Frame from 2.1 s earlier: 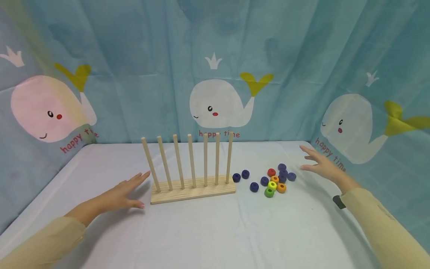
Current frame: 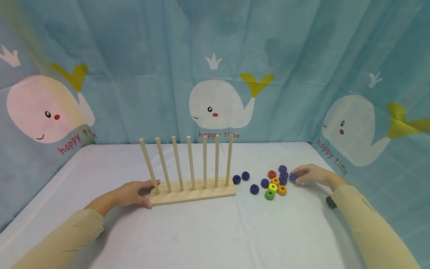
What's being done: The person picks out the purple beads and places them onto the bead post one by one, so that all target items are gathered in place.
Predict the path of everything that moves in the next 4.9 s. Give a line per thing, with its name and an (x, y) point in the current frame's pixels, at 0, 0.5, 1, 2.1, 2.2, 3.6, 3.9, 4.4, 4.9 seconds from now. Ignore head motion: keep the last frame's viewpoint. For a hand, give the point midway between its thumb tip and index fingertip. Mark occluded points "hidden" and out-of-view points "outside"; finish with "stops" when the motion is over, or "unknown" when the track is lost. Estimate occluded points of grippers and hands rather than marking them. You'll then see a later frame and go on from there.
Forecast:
purple bead: (294, 177) (297, 172) (299, 166) (285, 158) (283, 158) (259, 154) (251, 153) (237, 154) (225, 152)
right hand: (290, 179) (293, 174) (294, 165) (282, 159) (280, 158) (255, 153) (248, 154) (233, 155) (221, 154)

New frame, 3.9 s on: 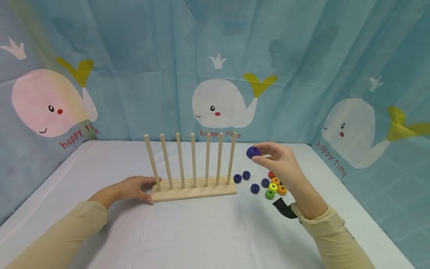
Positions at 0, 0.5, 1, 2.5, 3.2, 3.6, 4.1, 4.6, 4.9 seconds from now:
purple bead: (253, 152) (240, 153) (228, 150) (199, 132) (193, 133) (193, 135) (195, 185) stops
right hand: (250, 153) (236, 154) (224, 152) (192, 133) (186, 133) (186, 133) (192, 134) (216, 135) (230, 141)

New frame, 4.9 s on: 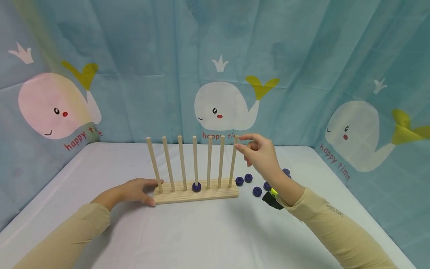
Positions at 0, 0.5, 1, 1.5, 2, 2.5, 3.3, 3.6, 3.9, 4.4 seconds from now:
purple bead: (239, 182) (239, 182) (239, 182) (239, 182) (239, 182) (239, 182) (239, 181) (239, 181) (241, 178) (247, 174)
right hand: (232, 143) (241, 155) (242, 163) (243, 168) (240, 178) (239, 180) (235, 182) (236, 182) (237, 180) (243, 175)

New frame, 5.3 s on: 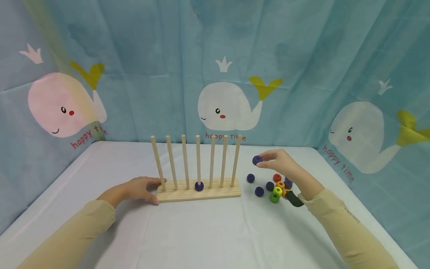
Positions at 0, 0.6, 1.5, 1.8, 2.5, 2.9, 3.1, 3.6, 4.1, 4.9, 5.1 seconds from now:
purple bead: (257, 160) (258, 154) (249, 145) (243, 145) (232, 142) (223, 142) (217, 141) (210, 136) (204, 133) (200, 132) (200, 134)
right hand: (254, 162) (255, 154) (245, 147) (240, 146) (228, 144) (218, 143) (213, 141) (204, 136) (196, 132) (192, 132) (192, 132)

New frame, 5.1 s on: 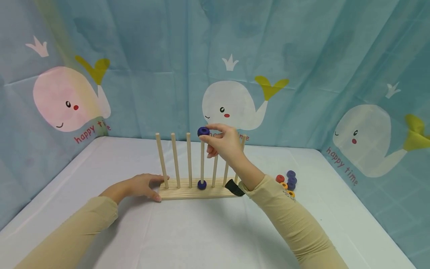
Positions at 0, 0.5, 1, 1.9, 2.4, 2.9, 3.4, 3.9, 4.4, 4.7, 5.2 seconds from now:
purple bead: (204, 132) (202, 180) stops
right hand: (196, 131) (203, 130) (219, 132) (248, 152) (253, 162) (258, 175) (261, 186) (260, 191) stops

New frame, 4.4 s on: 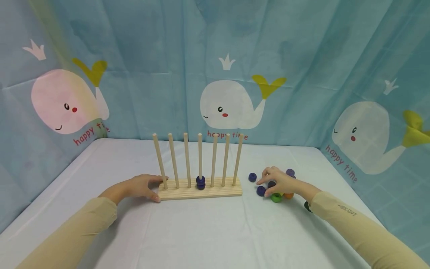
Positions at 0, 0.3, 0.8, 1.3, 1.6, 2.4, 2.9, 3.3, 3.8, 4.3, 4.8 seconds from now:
purple bead: (261, 191) (261, 191) (261, 191) (265, 185) (266, 181) (271, 171) (269, 167) (265, 163) (260, 161) (255, 158) (249, 154)
right hand: (257, 192) (257, 193) (257, 193) (260, 187) (262, 182) (266, 173) (264, 167) (261, 164) (255, 161) (250, 157) (245, 154)

